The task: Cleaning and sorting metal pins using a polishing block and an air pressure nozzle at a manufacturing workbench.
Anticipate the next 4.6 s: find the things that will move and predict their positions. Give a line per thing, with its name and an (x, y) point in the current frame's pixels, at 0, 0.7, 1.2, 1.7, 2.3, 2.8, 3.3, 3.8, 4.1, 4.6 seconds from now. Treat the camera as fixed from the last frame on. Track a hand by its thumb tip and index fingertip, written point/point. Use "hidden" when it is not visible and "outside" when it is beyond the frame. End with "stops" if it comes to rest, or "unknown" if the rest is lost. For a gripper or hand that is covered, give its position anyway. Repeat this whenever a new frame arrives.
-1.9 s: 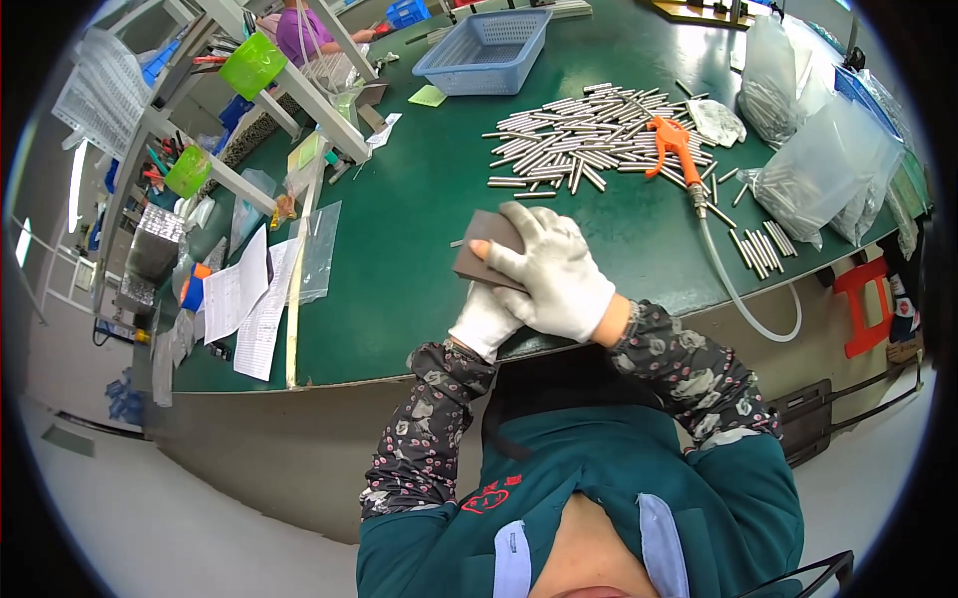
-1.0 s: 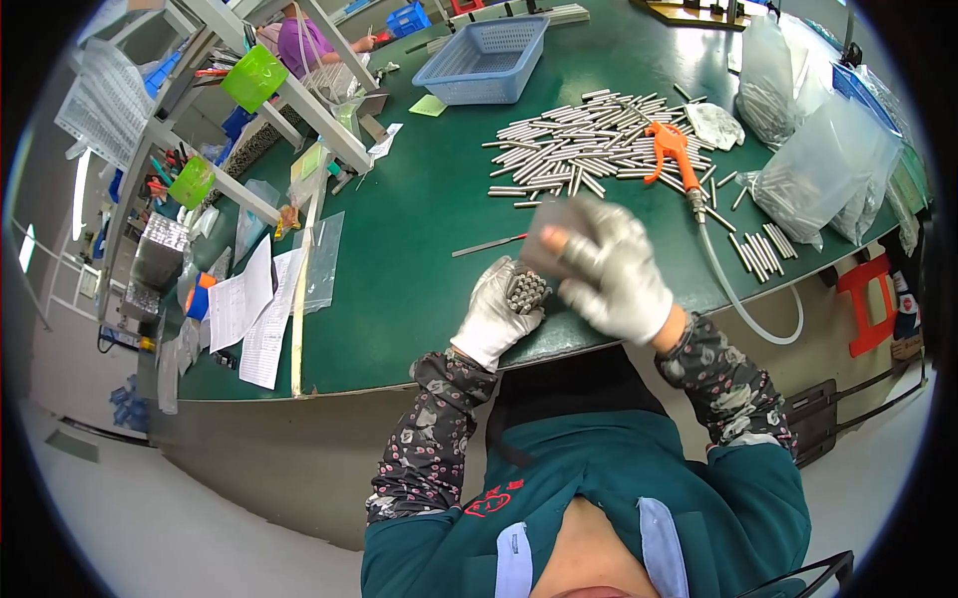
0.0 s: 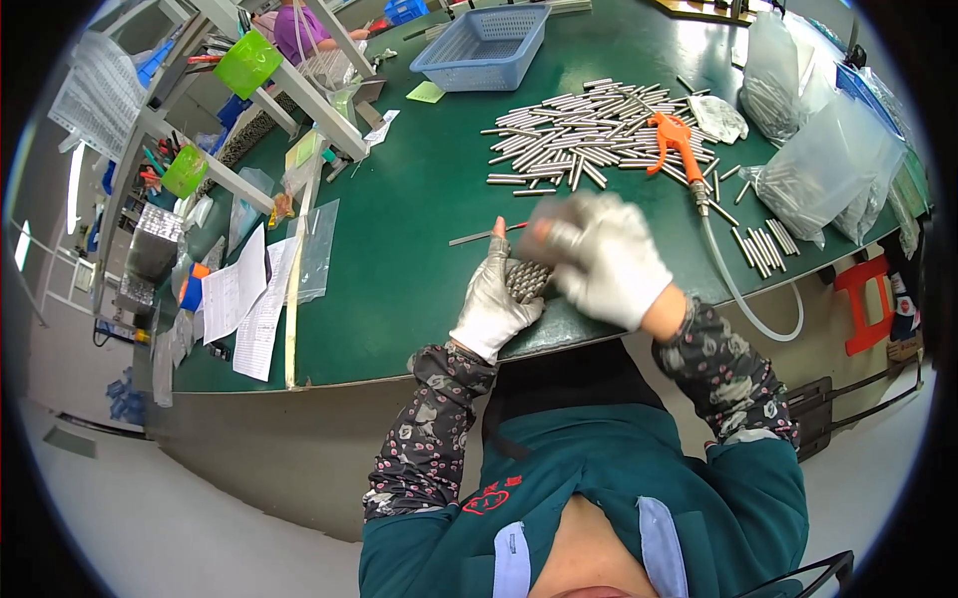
brown polishing block: (554, 232) (591, 216) (598, 229) (598, 229) (598, 229) (598, 229) (598, 229) (598, 229) (598, 229) (586, 230)
left hand: (543, 293)/(507, 225) (539, 304)/(504, 217) (536, 314)/(517, 226) (541, 315)/(487, 222) (546, 307)/(489, 220) (549, 298)/(494, 219) (544, 300)/(506, 221) (543, 292)/(517, 229) (539, 294)/(517, 232) (531, 299)/(504, 221)
right hand: (574, 256)/(554, 224) (591, 253)/(586, 213) (529, 305)/(526, 272) (520, 304)/(517, 274) (522, 296)/(522, 266) (526, 292)/(524, 260) (535, 290)/(530, 261) (515, 264)/(514, 256) (521, 255)/(514, 252) (593, 249)/(590, 210)

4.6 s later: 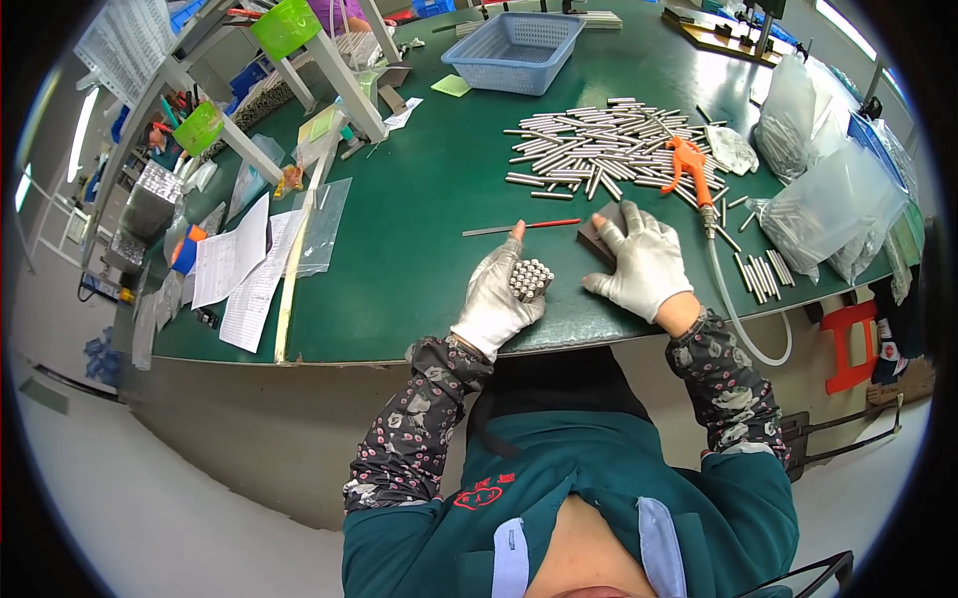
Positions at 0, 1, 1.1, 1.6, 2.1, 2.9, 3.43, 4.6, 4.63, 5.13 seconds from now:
brown polishing block: (605, 236) (599, 230) (607, 226) (607, 226) (607, 226) (571, 217) (595, 226) (602, 237) stops
large bundle of metal pins: (528, 280) (534, 279) (530, 279) (526, 284) (532, 279) (528, 281) (526, 280) (504, 284) stops
left hand: (536, 300)/(520, 219) (541, 303)/(517, 218) (539, 304)/(515, 218) (541, 302)/(530, 242) (542, 302)/(532, 250) (541, 302)/(538, 266) (529, 306)/(525, 256) (532, 315)/(516, 238) stops
right hand: (602, 258)/(604, 220) (598, 247)/(596, 228) (589, 245)/(589, 226) (532, 261)/(526, 251) (543, 251)/(541, 238) (568, 273)/(548, 234) (595, 260)/(588, 221) (506, 295)/(513, 272) (506, 295)/(512, 271) (520, 300)/(518, 268)

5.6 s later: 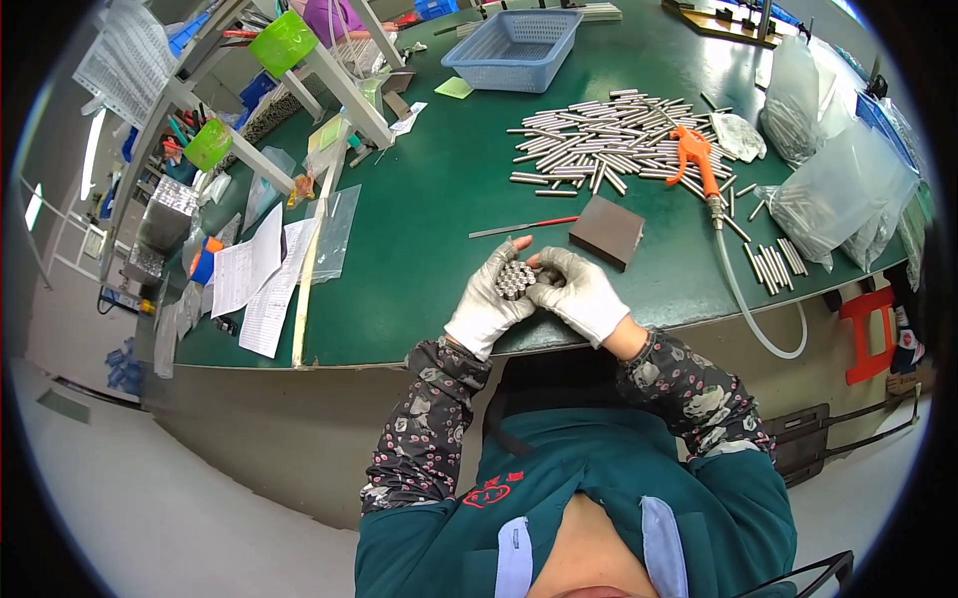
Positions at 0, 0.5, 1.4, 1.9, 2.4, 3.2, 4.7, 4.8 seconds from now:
brown polishing block: (606, 232) (606, 232) (542, 278) (600, 239) stops
large bundle of metal pins: (515, 280) (516, 278) (525, 280) (530, 281) (515, 286) (531, 281) (536, 281) (539, 282)
orange air gun with hose: (695, 152) (695, 152) (695, 152) (695, 152) (695, 152) (686, 198) (686, 328) (691, 332)
left hand: (540, 300)/(525, 240) (541, 299)/(528, 243) (546, 285)/(530, 242) (550, 299)/(536, 249) (534, 304)/(522, 255) (547, 300)/(539, 261) (551, 306)/(546, 259) (553, 304)/(547, 258)
right hand: (529, 292)/(527, 267) (531, 289)/(530, 268) (568, 306)/(542, 258) (615, 266)/(617, 212) (668, 228)/(673, 198) (689, 261)/(673, 244) (679, 373)/(686, 361) (687, 371)/(697, 361)

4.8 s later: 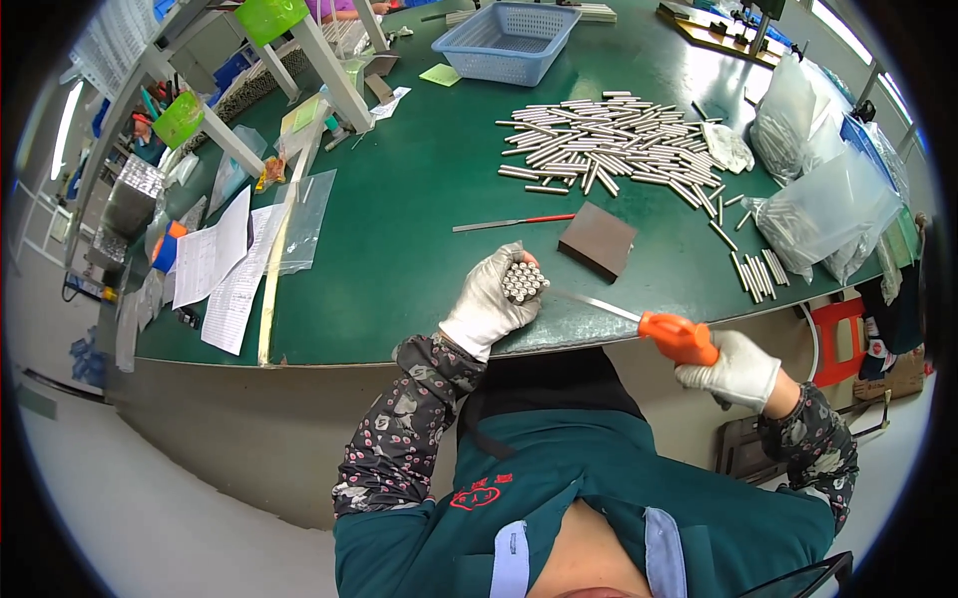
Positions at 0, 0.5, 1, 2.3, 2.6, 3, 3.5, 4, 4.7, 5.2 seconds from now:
large bundle of metal pins: (524, 281) (520, 283) (520, 282) (512, 279) (509, 277) (508, 276) (442, 267) (488, 270) (489, 295) (494, 305)
orange air gun with hose: (680, 338) (677, 331) (661, 332) (661, 172) stops
left hand: (537, 305)/(534, 257) (536, 305)/(527, 263) (533, 309)/(529, 260) (532, 307)/(521, 232) (540, 313)/(513, 223) (538, 313)/(509, 221) (427, 244)/(429, 233) (518, 290)/(470, 212) (522, 332)/(466, 239) (519, 339)/(468, 238)
right hand: (675, 376)/(682, 366) (672, 364)/(681, 360) (659, 367)/(659, 352) (557, 295)/(560, 251) (507, 297)/(510, 261) (504, 299)/(505, 255) (518, 294)/(515, 276) (511, 268)/(519, 245) (464, 334)/(486, 270) (488, 270)/(489, 261)

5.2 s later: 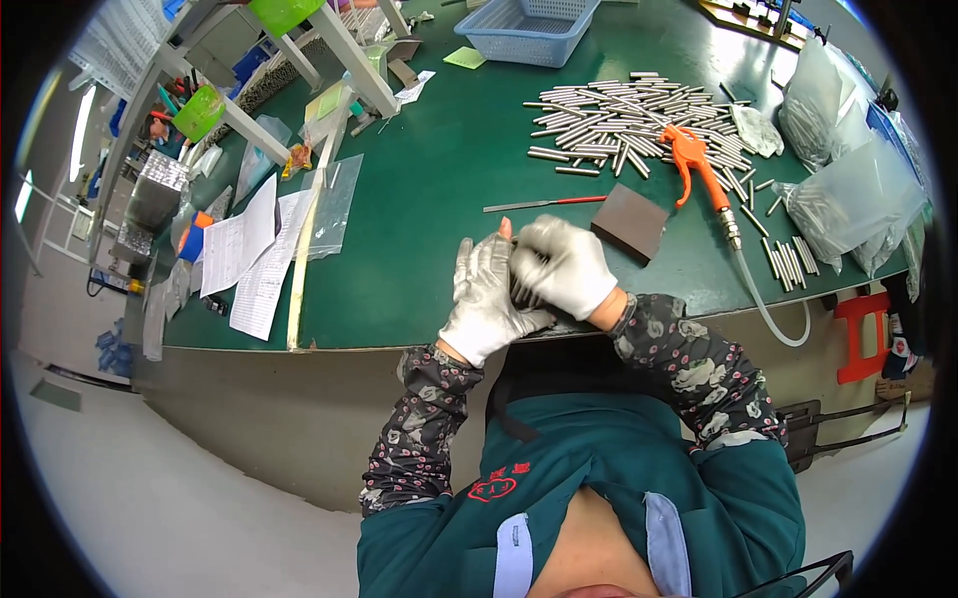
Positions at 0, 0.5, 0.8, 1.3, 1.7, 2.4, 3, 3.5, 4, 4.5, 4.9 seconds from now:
brown polishing block: (630, 223) (630, 223) (630, 223) (630, 223) (630, 223) (565, 252) (604, 193) (580, 183) (591, 193) (610, 234) (610, 234)
large bundle of metal pins: (524, 289) (544, 259) (542, 248) (543, 244) (525, 243) (520, 256) (528, 256) (529, 257) (526, 262) (473, 245) (615, 137)
left hand: (549, 322)/(497, 221) (595, 285)/(548, 214) (574, 264)/(541, 218) (579, 260)/(554, 218) (565, 249)/(529, 210) (551, 272)/(518, 193) (545, 276)/(499, 189) (551, 279)/(494, 191) (545, 283)/(487, 192) (465, 218)/(458, 199) (617, 102)/(609, 72)
right hand: (517, 253)/(518, 244) (546, 229)/(529, 228) (542, 223)/(528, 223) (533, 227)/(513, 224) (555, 241)/(548, 233) (577, 287)/(558, 237) (591, 230)/(583, 191) (580, 215)/(571, 172) (594, 222)/(586, 187) (666, 292)/(674, 247) (877, 232)/(879, 202)

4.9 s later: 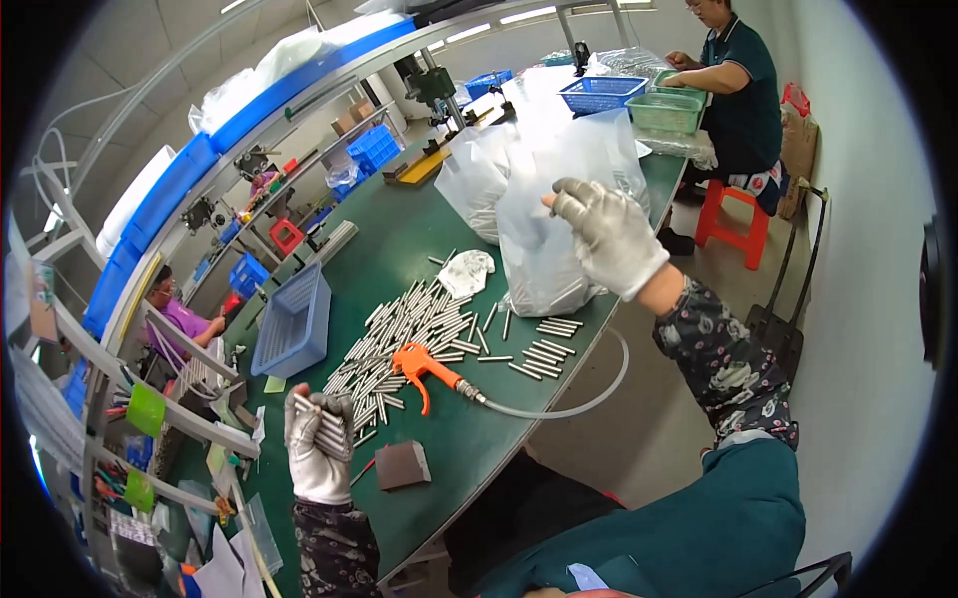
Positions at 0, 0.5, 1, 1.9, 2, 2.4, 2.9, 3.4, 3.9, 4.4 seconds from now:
large bundle of metal pins: (329, 428) (533, 181) hidden hidden hidden hidden hidden hidden hidden hidden
small bunch of metal pins: (546, 348) (546, 348) (546, 348) (546, 348) (546, 348) (546, 348) (543, 335) (545, 333) (541, 326) (539, 321)
left hand: (309, 411)/(300, 388) (553, 184)/(546, 156) (551, 264)/(564, 257) (396, 473)/(403, 449) (397, 493)/(399, 475) (372, 532)/(355, 519) (381, 530)/(361, 513) stops
right hand: (579, 235)/(556, 213) (591, 223)/(587, 216) (592, 226)/(590, 220) (684, 558)/(678, 522) outside/(709, 583) (590, 493)/(590, 483) (535, 363)/(564, 310) (540, 353)/(560, 311) (547, 346)/(549, 313) (547, 324)/(550, 310)

